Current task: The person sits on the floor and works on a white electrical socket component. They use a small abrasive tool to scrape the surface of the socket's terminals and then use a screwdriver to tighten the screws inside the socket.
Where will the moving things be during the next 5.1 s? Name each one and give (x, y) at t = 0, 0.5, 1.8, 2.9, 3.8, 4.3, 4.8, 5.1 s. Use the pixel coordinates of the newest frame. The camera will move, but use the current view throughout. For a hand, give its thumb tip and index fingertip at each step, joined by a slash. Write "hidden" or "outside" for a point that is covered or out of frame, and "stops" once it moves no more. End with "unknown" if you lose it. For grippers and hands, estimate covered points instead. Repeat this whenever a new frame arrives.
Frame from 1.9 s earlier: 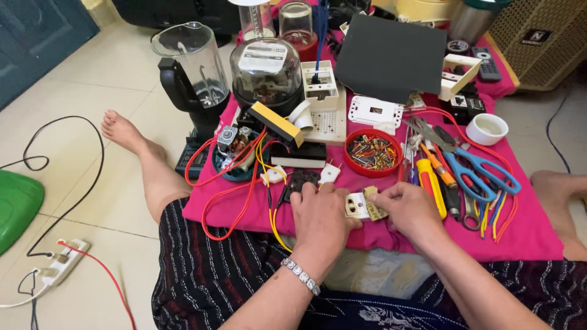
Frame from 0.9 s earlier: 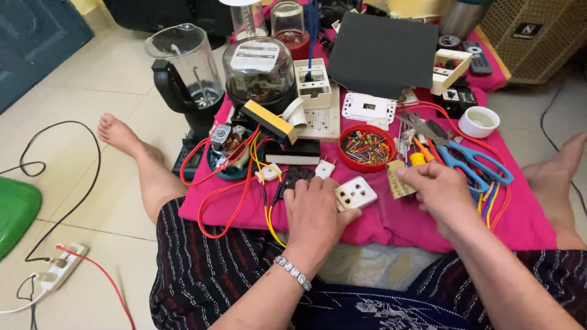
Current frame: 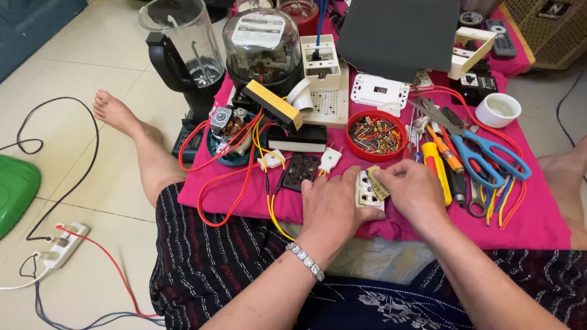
right hand: (375, 177)/(385, 181) (380, 188)/(388, 191) (377, 178)/(386, 182) (381, 172)/(388, 173) (377, 181)/(388, 188) (381, 179)/(388, 187) stops

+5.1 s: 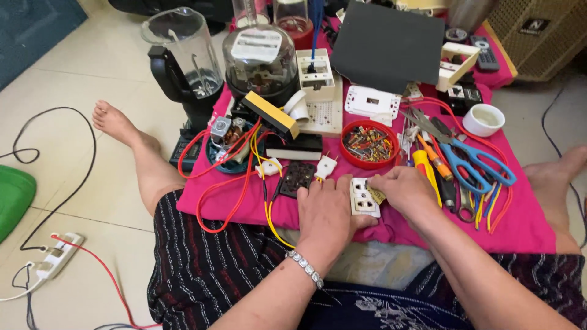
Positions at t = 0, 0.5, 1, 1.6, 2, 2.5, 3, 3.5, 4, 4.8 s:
small folded yellowish sandpaper: (376, 193) (378, 198) (377, 191) (374, 193) (374, 195) (377, 197) (375, 196) (373, 194) (368, 197) (362, 195)
right hand: (372, 182)/(380, 189) (375, 189)/(382, 197) (373, 180)/(379, 187) (368, 185)/(377, 189) (369, 187)/(377, 192) (371, 186)/(379, 192) (371, 187)/(380, 193) (368, 184)/(378, 190) (363, 189)/(373, 193) (355, 182)/(365, 191)

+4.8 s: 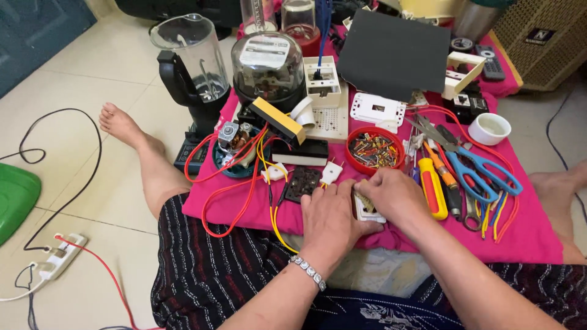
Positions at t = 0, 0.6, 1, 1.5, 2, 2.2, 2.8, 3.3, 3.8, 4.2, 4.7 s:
small folded yellowish sandpaper: (365, 201) (368, 201) (367, 198) (408, 187) (393, 213) (387, 216) (385, 219) (385, 223) (385, 216) (411, 193) (388, 192)
left hand: (382, 227)/(355, 184) (384, 227)/(355, 184) (383, 227)/(352, 183) (382, 230)/(352, 184) (381, 230)/(352, 182) (381, 230)/(354, 181) (377, 225)/(350, 180) (376, 225)/(352, 181) (379, 227)/(352, 181) (379, 226)/(347, 175) (371, 194)/(371, 193)
right hand: (358, 188)/(368, 197) (358, 190)/(370, 196) (360, 188)/(371, 195) (401, 182)/(410, 182) (383, 206)/(389, 208) (375, 206)/(387, 211) (375, 210)/(388, 219) (376, 213)/(387, 221) (379, 204)/(387, 213) (410, 186)/(412, 189) (388, 196)/(404, 184)

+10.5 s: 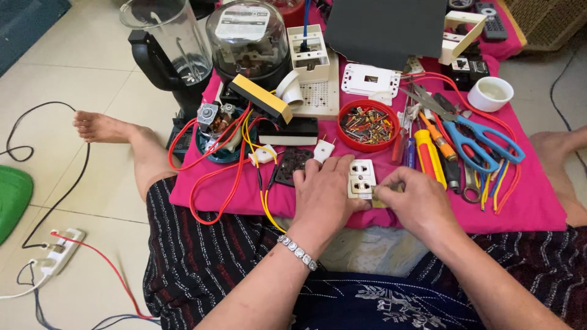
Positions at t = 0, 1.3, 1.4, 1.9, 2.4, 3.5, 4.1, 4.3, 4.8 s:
small folded yellowish sandpaper: (380, 199) (380, 199) (388, 200) (397, 182) (374, 188) (368, 183) (369, 195) (367, 181) (369, 191)
left hand: (366, 207)/(350, 157) (366, 208)/(349, 158) (368, 208)/(349, 159) (361, 209)/(364, 154) (384, 207)/(355, 170) (363, 208)/(354, 174) stops
right hand: (379, 197)/(383, 192) (381, 197)/(384, 194) (389, 198)/(390, 194) (401, 182)/(405, 178) (374, 186)/(385, 185) (364, 182)/(374, 178) (367, 193)/(375, 191) (365, 179)/(373, 177) (367, 188)/(376, 188)

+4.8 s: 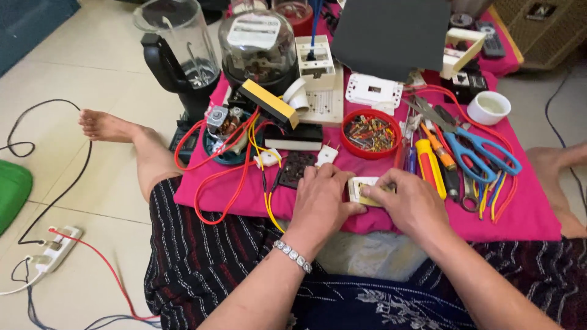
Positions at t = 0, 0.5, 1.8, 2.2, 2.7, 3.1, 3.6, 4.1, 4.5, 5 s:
small folded yellowish sandpaper: (370, 197) (368, 182) (373, 194) (371, 186) (370, 188) (368, 188) (366, 182) (369, 189) (366, 185) (373, 191)
right hand: (368, 194)/(377, 194) (369, 181)/(377, 181) (367, 201)/(374, 195) (366, 192)/(373, 187) (365, 193)/(378, 191) (364, 195)/(377, 190) (364, 184)/(373, 182) (366, 195)/(375, 190) (363, 189)/(372, 184) (370, 194)/(379, 192)

